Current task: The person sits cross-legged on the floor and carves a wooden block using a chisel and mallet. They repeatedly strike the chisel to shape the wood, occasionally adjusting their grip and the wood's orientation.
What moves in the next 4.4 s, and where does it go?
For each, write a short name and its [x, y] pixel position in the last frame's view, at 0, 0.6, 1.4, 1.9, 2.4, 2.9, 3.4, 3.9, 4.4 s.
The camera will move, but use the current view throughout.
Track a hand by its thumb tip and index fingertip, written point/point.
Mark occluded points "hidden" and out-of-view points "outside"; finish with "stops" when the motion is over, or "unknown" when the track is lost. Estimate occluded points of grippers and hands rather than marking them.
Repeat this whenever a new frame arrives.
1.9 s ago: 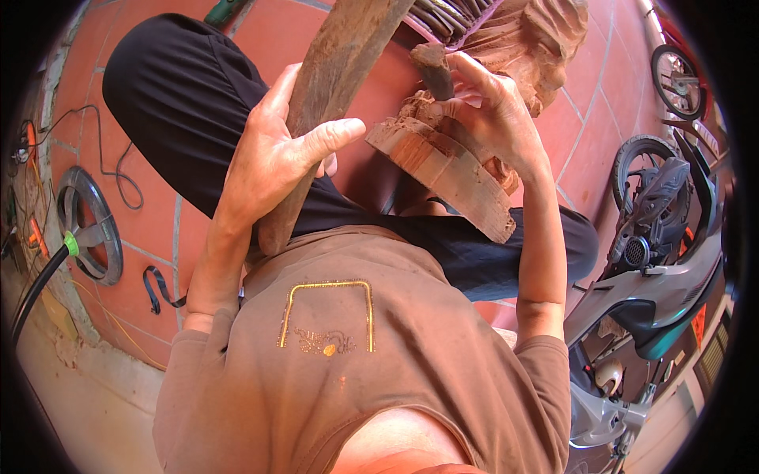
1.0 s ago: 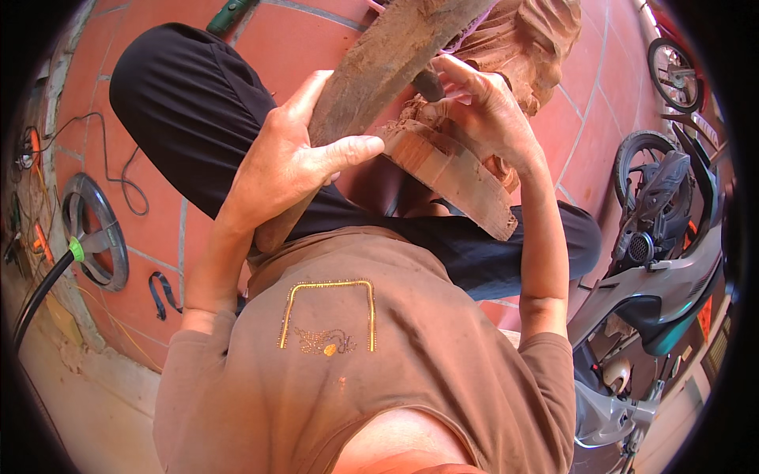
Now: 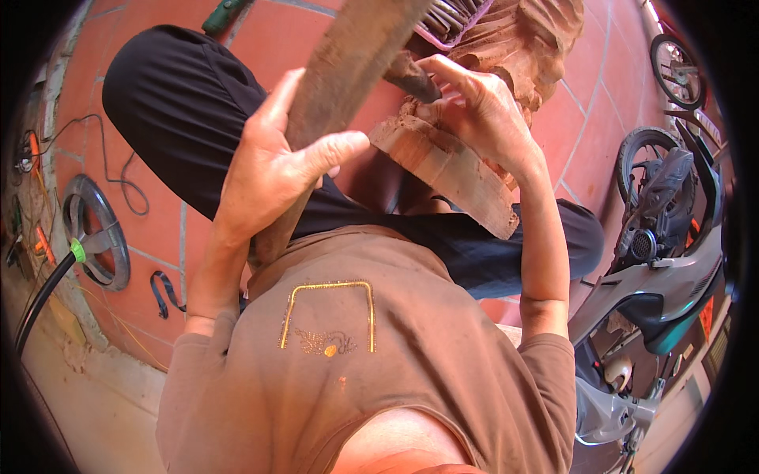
long wooden mallet: [326, 97] [321, 90] [306, 97] [333, 98] [306, 61] [332, 54] [328, 48] [337, 39] [335, 40]
dark-handled chisel: [417, 83] [476, 46] [405, 101] [406, 94] [559, 73] [435, 92] [529, 74] [490, 84] [491, 95]
left hand: [366, 139]/[339, 85] [369, 117]/[344, 74] [353, 138]/[325, 85] [361, 139]/[337, 95] [351, 67]/[328, 51] [374, 61]/[349, 43] stops
right hand: [441, 106]/[417, 65] [455, 73]/[466, 35] [430, 119]/[401, 83] [422, 110]/[411, 75] [528, 78]/[541, 48] [423, 118]/[430, 74] [485, 81]/[511, 63] [479, 86]/[473, 62] [482, 92]/[478, 77]

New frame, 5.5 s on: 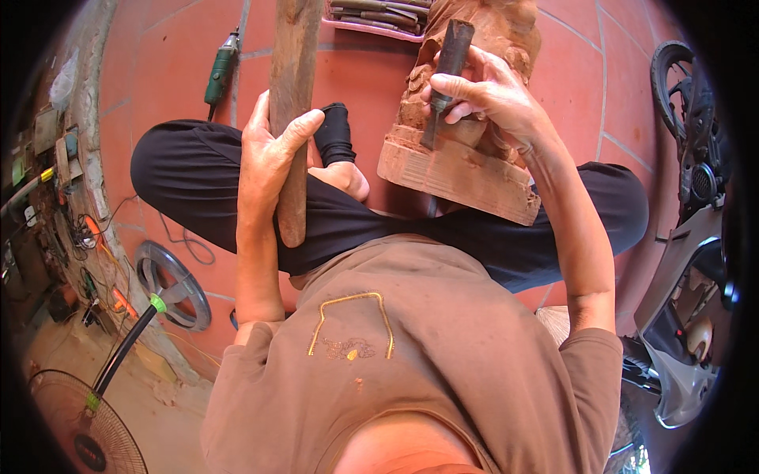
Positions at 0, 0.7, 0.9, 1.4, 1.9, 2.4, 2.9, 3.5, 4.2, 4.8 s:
long wooden mallet: [291, 95] [278, 100] [252, 102] [214, 117] [271, 129] [275, 139] [265, 138] [193, 153] [274, 138] [246, 150]
dark-handled chisel: [447, 73] [406, 89] [395, 94] [376, 102] [364, 117] [358, 128] [352, 132] [406, 47] [355, 118] [358, 110]
left hand: [318, 111]/[303, 97] [305, 122]/[290, 111] [288, 131]/[269, 116] [266, 168]/[235, 130] [300, 212]/[263, 158] [273, 217]/[249, 153] [278, 212]/[255, 160] [226, 189]/[216, 139] [286, 209]/[256, 162] [278, 203]/[256, 159]
right hand: [429, 79]/[430, 64] [399, 126]/[390, 73] [393, 141]/[381, 80] [381, 142]/[366, 85] [378, 148]/[358, 100] [378, 156]/[354, 115] [373, 155]/[350, 112] [400, 90]/[399, 43] [367, 149]/[355, 112] [373, 144]/[358, 101]

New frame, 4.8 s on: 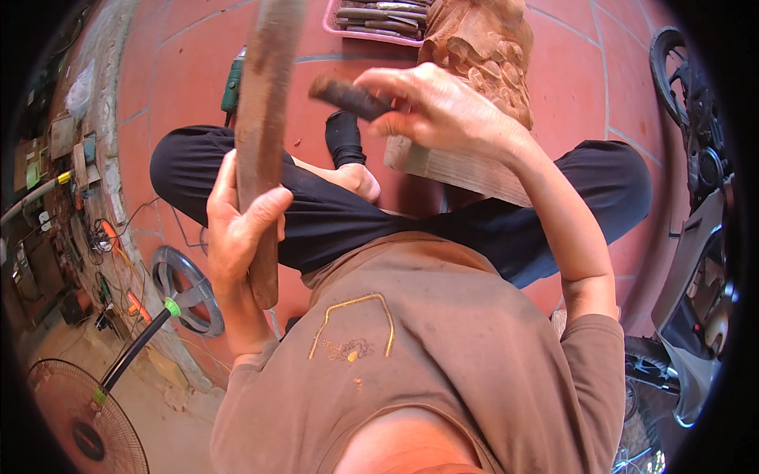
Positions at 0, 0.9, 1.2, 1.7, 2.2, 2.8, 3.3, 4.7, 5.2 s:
long wooden mallet: [260, 136] [252, 128] [253, 125] [255, 122] [276, 132] [218, 138] [250, 144] [207, 144] [237, 149]
dark-handled chisel: [362, 102] [406, 62] [389, 77] [370, 93] [357, 106] [356, 105] [376, 64] [347, 109] [349, 109]
left hand: [287, 183]/[269, 148] [285, 165]/[269, 141] [287, 164]/[269, 136] [284, 161]/[268, 132] [290, 174]/[274, 138] [239, 165]/[236, 133] [268, 167]/[266, 141] [240, 150]/[232, 130] [255, 174]/[243, 146]
right hand: [377, 133]/[362, 95] [384, 88]/[375, 46] [386, 113]/[377, 62] [378, 128]/[368, 86] [369, 135]/[367, 108] [371, 133]/[370, 110] [382, 96]/[379, 59] [363, 132]/[351, 105] [366, 136]/[351, 106]

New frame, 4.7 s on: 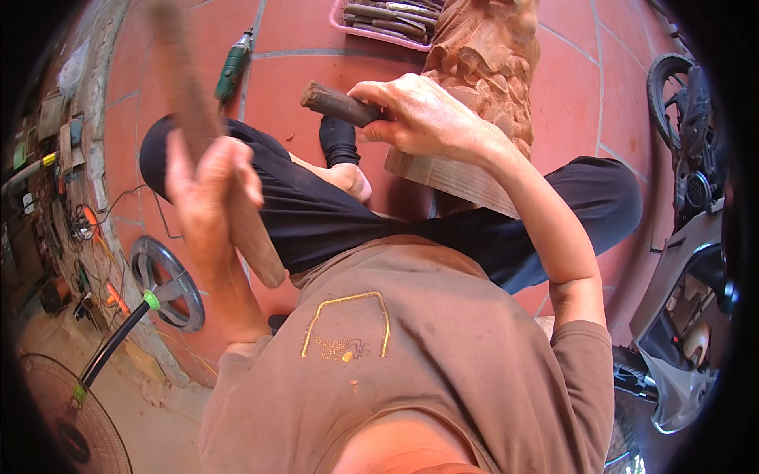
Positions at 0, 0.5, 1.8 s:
long wooden mallet: [204, 136] [235, 144] [211, 127]
left hand: [240, 146]/[231, 122] [254, 172]/[241, 141] [250, 160]/[238, 127]
right hand: [366, 135]/[356, 106] [369, 139]/[355, 107] [370, 132]/[372, 107]

